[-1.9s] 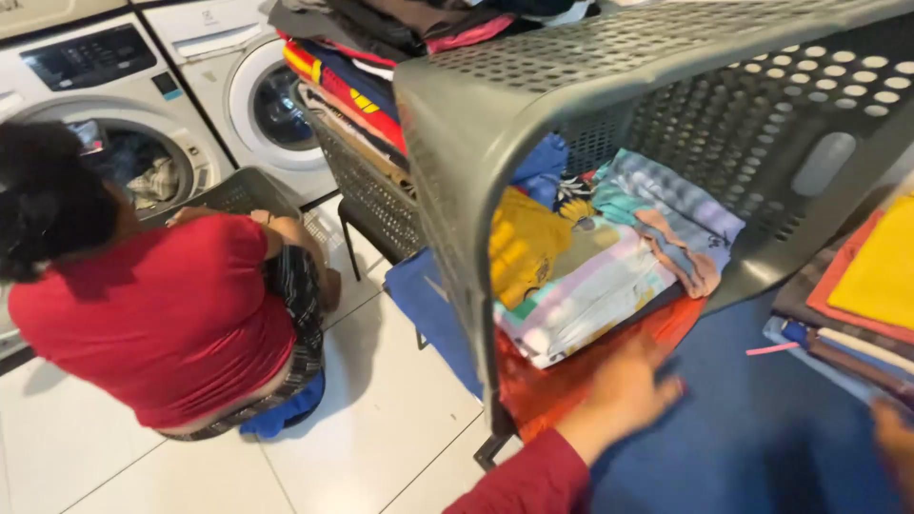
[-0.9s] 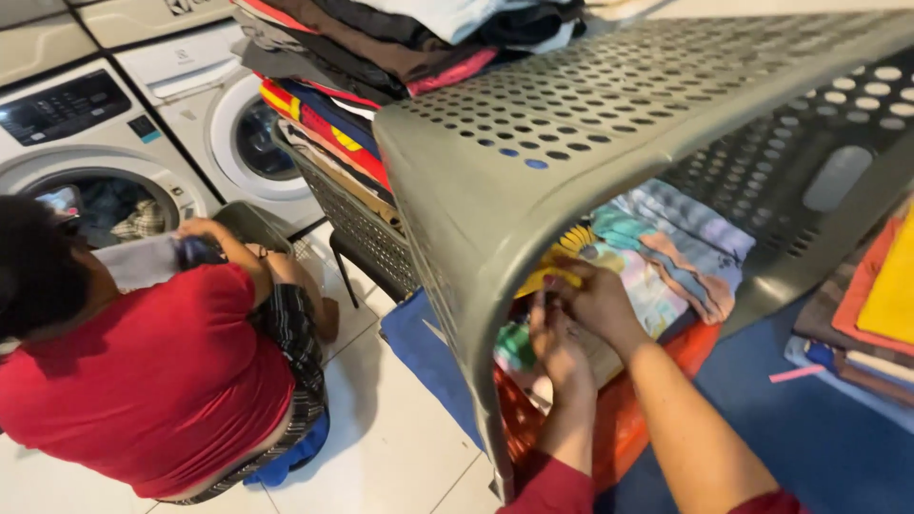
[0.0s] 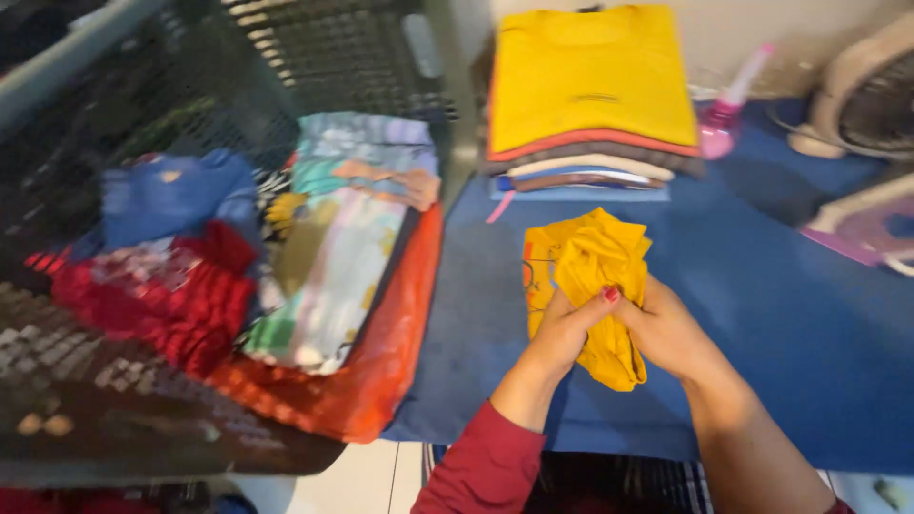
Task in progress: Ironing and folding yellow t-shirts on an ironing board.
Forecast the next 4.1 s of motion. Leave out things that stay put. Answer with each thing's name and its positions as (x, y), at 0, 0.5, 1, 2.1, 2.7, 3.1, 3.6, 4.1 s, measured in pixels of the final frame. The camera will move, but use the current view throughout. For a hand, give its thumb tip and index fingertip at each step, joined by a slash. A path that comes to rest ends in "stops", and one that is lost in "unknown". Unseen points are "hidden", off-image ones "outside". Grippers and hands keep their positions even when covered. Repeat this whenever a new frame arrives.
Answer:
mustard yellow t-shirt: (593, 286) (666, 306) (656, 333) (650, 358) (639, 306) (627, 302) stops
left hand: (620, 292)/(611, 256) (642, 243)/(648, 245) (503, 285)/(494, 270) (552, 274)/(550, 270) (542, 247)/(538, 209) (524, 334)/(527, 302) (513, 334)/(519, 305) (540, 339)/(542, 334)
right hand: (593, 286)/(588, 277) (741, 276)/(730, 268) (858, 311)/(853, 308) (688, 329)/(684, 319) (754, 256)/(757, 220) (814, 344)/(803, 312) (823, 375)/(813, 349) (832, 369)/(815, 343)

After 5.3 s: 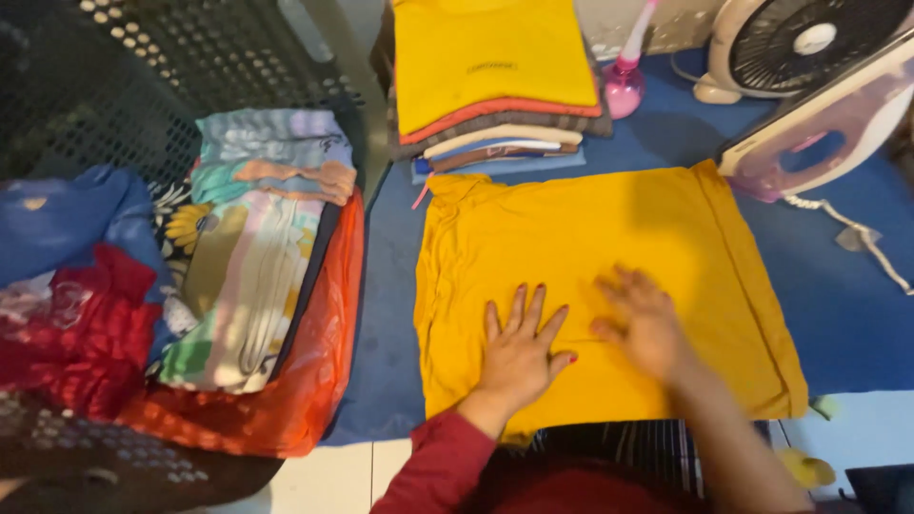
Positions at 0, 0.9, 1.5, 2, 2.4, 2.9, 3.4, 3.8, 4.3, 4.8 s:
pink spray bottle: (623, 81) (623, 81) (623, 81) (623, 81) (636, 86) (634, 313) (740, 263) (788, 401) (654, 315) (813, 423)
left hand: (573, 354)/(566, 308) (529, 270)/(517, 232) (511, 220)/(493, 202) (542, 220)/(528, 182) (559, 239)/(552, 200) (480, 276)/(476, 233) (489, 268)/(482, 243) (489, 272)/(483, 246) stops
right hand: (595, 324)/(598, 281) (636, 258)/(657, 212) (615, 197)/(616, 176) (646, 148)/(665, 121) (641, 57)/(672, 23) (579, 300)/(550, 290) (680, 216)/(680, 204) (716, 366)/(685, 362) (593, 278)/(603, 252) (755, 399)/(684, 354)

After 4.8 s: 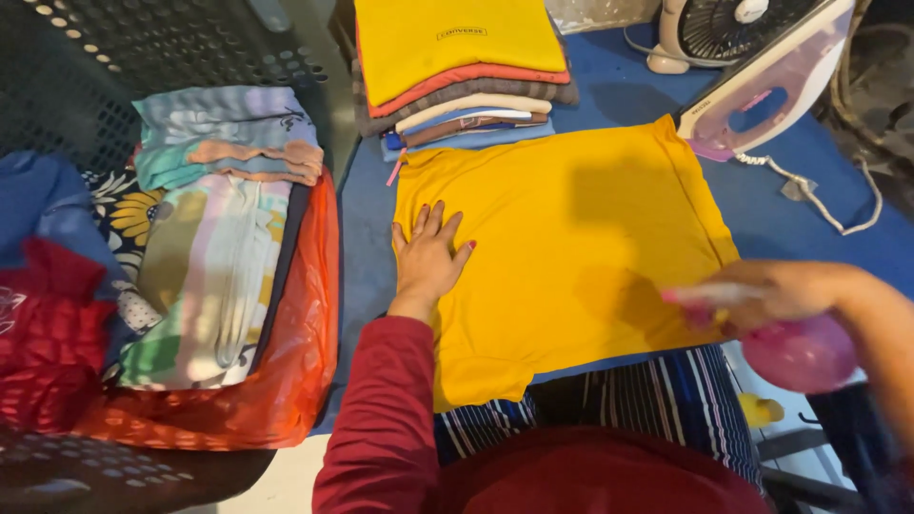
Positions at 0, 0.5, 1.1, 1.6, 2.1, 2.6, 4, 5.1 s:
pink spray bottle: (788, 340) (522, 210) (725, 349) (626, 63) (613, 66) (620, 56) stops
white and purple iron: (764, 93) (764, 93) (764, 93) (764, 93) (764, 93) (764, 93) (765, 87) (635, 182)
left hand: (471, 242)/(460, 214) (472, 243)/(462, 216) (482, 246)/(469, 206) (509, 280)/(501, 233) (507, 274)/(501, 226) (510, 272)/(504, 229) (651, 401)/(678, 324) (505, 218)/(487, 192)
right hand: (735, 328)/(667, 295) (466, 194)/(461, 188) (670, 347)/(608, 325) (627, 22)/(637, 19) (606, 60)/(659, 29) (694, 261)/(711, 219) (761, 114)/(792, 105) (652, 167)/(656, 162)

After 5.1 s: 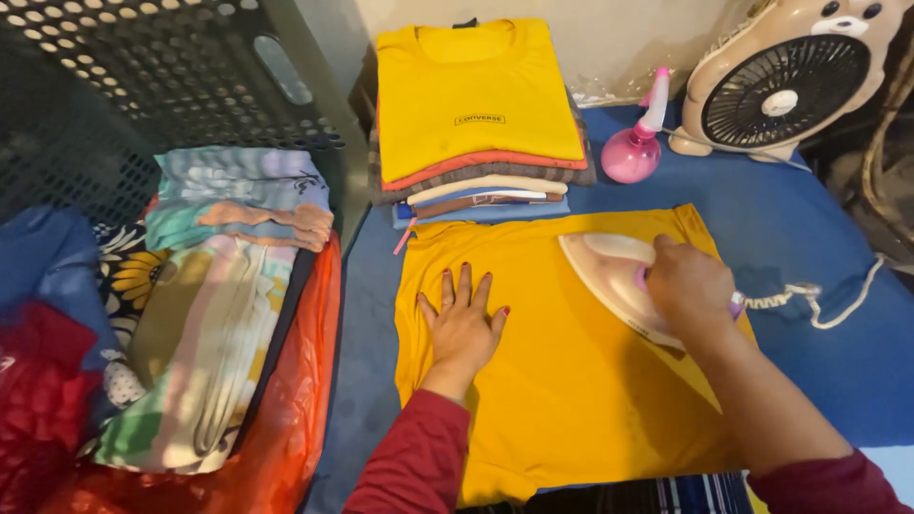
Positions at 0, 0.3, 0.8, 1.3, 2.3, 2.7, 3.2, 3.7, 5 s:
white and purple iron: (640, 286) (657, 278) (681, 272) (708, 241) (699, 264) (599, 254) (544, 259) (512, 271) (466, 277)
left hand: (504, 307)/(488, 276) (507, 307)/(490, 275) (507, 307)/(491, 274) (504, 307)/(487, 275) (486, 301)/(455, 263) (486, 301)/(452, 262) (449, 274)/(434, 256) (403, 218)/(401, 212) (396, 295)/(392, 296)
right hand: (659, 264)/(664, 257) (683, 254)/(683, 252) (705, 251)/(706, 247) (732, 220)/(732, 215) (720, 254)/(712, 235) (621, 240)/(615, 217) (564, 248)/(563, 227) (536, 257)/(533, 237) (479, 255)/(486, 239)

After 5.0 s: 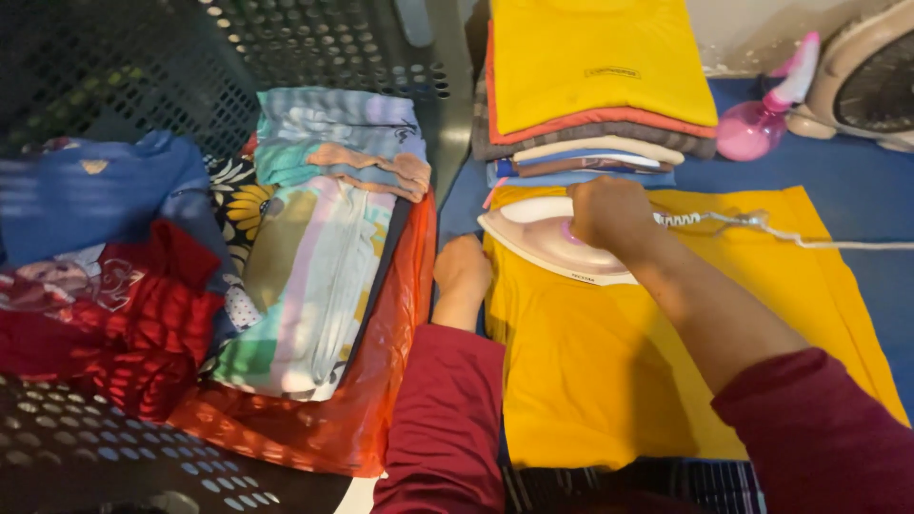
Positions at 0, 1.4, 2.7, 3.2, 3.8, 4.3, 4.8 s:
white and purple iron: (564, 240) (583, 325) (725, 317) (741, 418) (825, 391) (763, 400) (773, 290)
left hand: (481, 254)/(474, 255) (496, 393)/(478, 362) (501, 421)/(489, 386) (505, 407)/(489, 378) (639, 395)/(629, 346) (647, 396)/(630, 347) (659, 423)/(634, 353)
right hand: (572, 220)/(580, 205) (593, 302)/(592, 287) (747, 314)/(750, 282) (771, 414)/(763, 385) (862, 388)/(836, 350) (784, 396)/(786, 363) (802, 280)/(795, 252)

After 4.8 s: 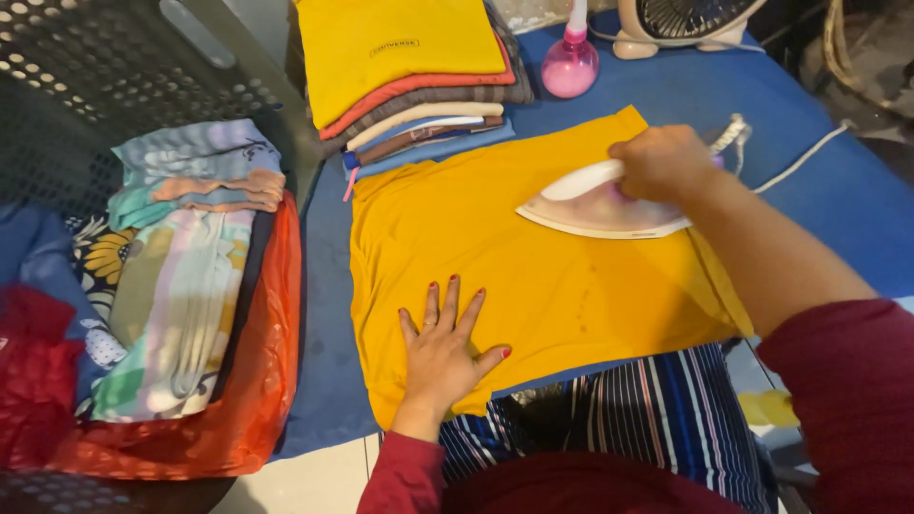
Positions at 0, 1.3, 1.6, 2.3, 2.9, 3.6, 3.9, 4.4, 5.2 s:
white and purple iron: (607, 203) (708, 204) (683, 198) (616, 173) (606, 233) (564, 202) (580, 282) (653, 177) (663, 274)
left hand: (509, 347)/(483, 291) (598, 386)/(623, 322) (595, 373)/(621, 326) (527, 293)/(509, 254) (525, 293)/(508, 253) (469, 253)/(465, 245) (459, 252)/(457, 245) (509, 278)/(481, 243) (494, 275)/(476, 242)
right hand: (625, 187)/(616, 163) (745, 176)/(751, 176) (702, 185)/(691, 166) (634, 127)/(635, 135) (629, 212)/(625, 196) (579, 167)/(581, 161) (602, 259)/(601, 242) (680, 139)/(680, 142) (674, 264)/(674, 235)

